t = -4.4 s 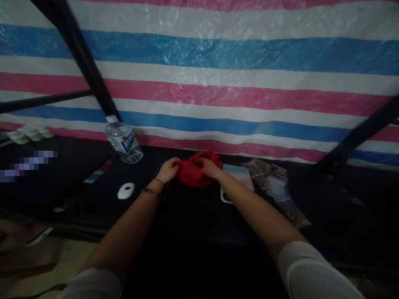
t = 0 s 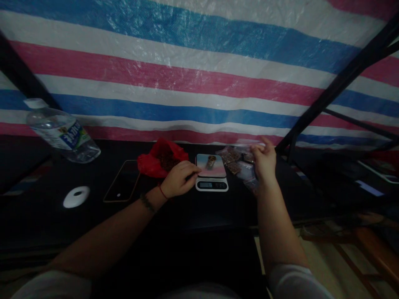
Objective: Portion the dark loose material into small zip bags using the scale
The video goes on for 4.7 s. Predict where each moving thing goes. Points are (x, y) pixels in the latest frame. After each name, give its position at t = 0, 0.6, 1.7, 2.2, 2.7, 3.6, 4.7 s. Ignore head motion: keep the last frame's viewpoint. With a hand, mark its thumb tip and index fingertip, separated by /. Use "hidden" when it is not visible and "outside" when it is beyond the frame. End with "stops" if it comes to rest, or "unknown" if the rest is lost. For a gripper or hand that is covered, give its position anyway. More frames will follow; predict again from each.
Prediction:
small clear zip bag: (249, 148) (185, 164) (189, 165) (188, 171) (185, 174) (189, 159) (186, 173)
left hand: (196, 176)/(202, 174) (181, 160)/(184, 164) (186, 168)/(188, 171) (193, 181)/(193, 161) (192, 182)/(192, 164) (179, 158)/(177, 154) (194, 183)/(194, 164)
right hand: (252, 147)/(259, 138) (193, 167)/(187, 165) (191, 163)/(188, 162) (191, 172)/(186, 175) (189, 175)/(184, 178) (196, 165)/(191, 159) (189, 176)/(187, 175)

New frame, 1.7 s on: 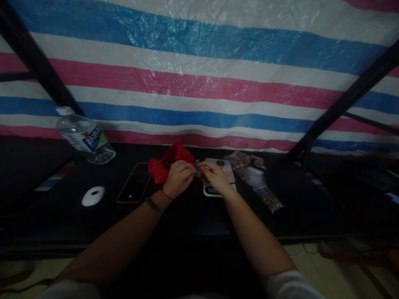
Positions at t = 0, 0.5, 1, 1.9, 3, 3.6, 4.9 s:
small clear zip bag: (198, 169) (197, 175) (194, 178) (198, 163) (195, 177) (203, 169) (202, 171)
clump of dark loose material: (220, 164) (220, 164) (220, 164) (220, 164) (220, 164) (220, 164) (211, 168)
left hand: (195, 172)/(197, 175) (202, 185)/(202, 165) (200, 187)/(201, 168) (188, 162)/(186, 158) (203, 187)/(203, 168) (208, 174)/(207, 166) (208, 177)/(205, 164)
right hand: (200, 167)/(197, 166) (200, 176)/(195, 179) (198, 179)/(193, 182) (205, 169)/(200, 163) (198, 180)/(196, 179) (228, 158)/(225, 153) (212, 173)/(210, 165)

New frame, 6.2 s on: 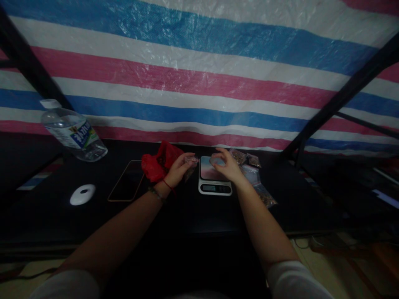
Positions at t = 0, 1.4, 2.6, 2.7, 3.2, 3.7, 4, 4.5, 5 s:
small clear zip bag: (190, 167) (199, 171) (197, 175) (198, 174) (205, 182) (205, 193) (184, 193) (151, 159) (159, 165)
left hand: (193, 162)/(194, 155) (197, 170)/(206, 171) (193, 172)/(206, 171) (196, 174)/(206, 172) (207, 191)/(214, 185) (207, 204)/(213, 194) (187, 202)/(194, 194) (156, 160)/(157, 155) (162, 170)/(159, 165)
right hand: (214, 164)/(214, 151) (207, 167)/(207, 169) (207, 171)/(203, 169) (208, 170)/(203, 175) (215, 166)/(214, 156) (175, 178)/(170, 170) (171, 156)/(172, 156) (157, 156)/(154, 158) (177, 157)/(175, 158)

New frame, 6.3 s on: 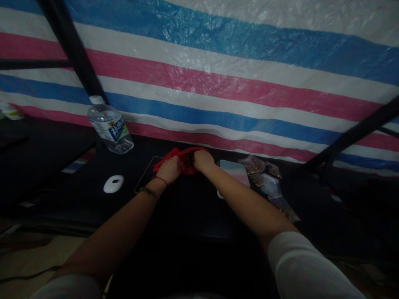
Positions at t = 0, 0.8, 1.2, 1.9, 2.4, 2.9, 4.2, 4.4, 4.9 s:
small clear zip bag: (179, 165) (176, 164) (173, 163) (193, 163) (216, 171) (220, 175) (220, 180) (220, 180) (213, 172)
clump of dark loose material: hidden (188, 159) (191, 155) (235, 167) (241, 169) stops
left hand: (179, 167)/(179, 165) (182, 162)/(178, 162) (177, 159)/(173, 159) (202, 164)/(195, 148) (225, 178)/(219, 159) (224, 183)/(225, 165) (227, 191)/(225, 175) (228, 190)/(226, 175) (220, 177)/(218, 166)
right hand: (196, 160)/(195, 159) (189, 167)/(183, 161) (190, 162)/(189, 154) (234, 167)/(235, 160) (245, 162)/(243, 159) (224, 178)/(220, 179) (224, 181)/(220, 181) (224, 178)/(219, 179) (243, 163)/(243, 157)

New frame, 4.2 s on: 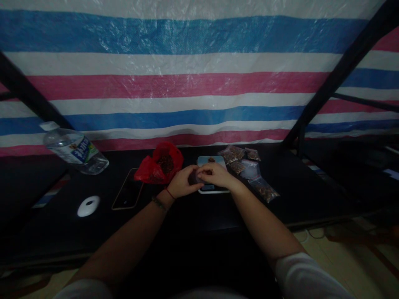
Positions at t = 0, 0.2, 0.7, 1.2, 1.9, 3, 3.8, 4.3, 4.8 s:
small clear zip bag: (195, 177) (196, 177) (189, 171) (188, 172) (195, 172) (195, 170) (192, 171) (191, 172) (187, 173)
clump of dark loose material: (211, 160) (211, 160) (211, 160) (212, 164) (204, 164) hidden hidden hidden hidden
left hand: (203, 186)/(201, 171) (204, 185)/(201, 171) (196, 174)/(193, 164) (195, 170)/(192, 165) (204, 180)/(199, 170) (200, 175)/(198, 165) (195, 175)/(199, 162) (191, 177)/(198, 166) (191, 172)/(194, 165)
right hand: (198, 177)/(196, 178) (198, 174)/(195, 177) (214, 155)/(214, 149) (211, 165)/(212, 159) (203, 171)/(203, 160) (202, 171)/(200, 155) (202, 168)/(203, 157) (206, 166)/(206, 151) (212, 166)/(212, 157)

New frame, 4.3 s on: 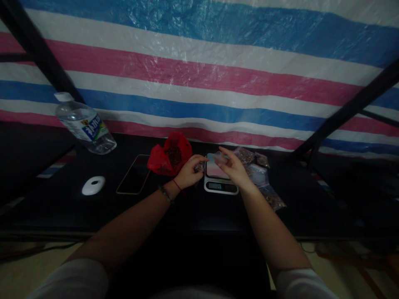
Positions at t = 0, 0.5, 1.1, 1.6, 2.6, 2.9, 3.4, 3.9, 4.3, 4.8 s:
small clear zip bag: (200, 168) (196, 167) (202, 170) (203, 169) (205, 173) (205, 168) (207, 163) (210, 167) stops
left hand: (199, 173)/(209, 162) (201, 168)/(205, 160) (208, 174)/(209, 168) (210, 177)/(211, 164) (205, 164)/(203, 165) (207, 170)/(207, 167) (207, 169)/(206, 164) (208, 171)/(207, 164) (204, 162)/(201, 163) (204, 163)/(202, 165)
right hand: (218, 164)/(220, 149) (221, 165)/(222, 156) (204, 175)/(203, 176) (209, 171)/(206, 173) (210, 165)/(211, 157) (210, 164)/(211, 165) (204, 171)/(205, 160) (215, 161)/(211, 163) stops

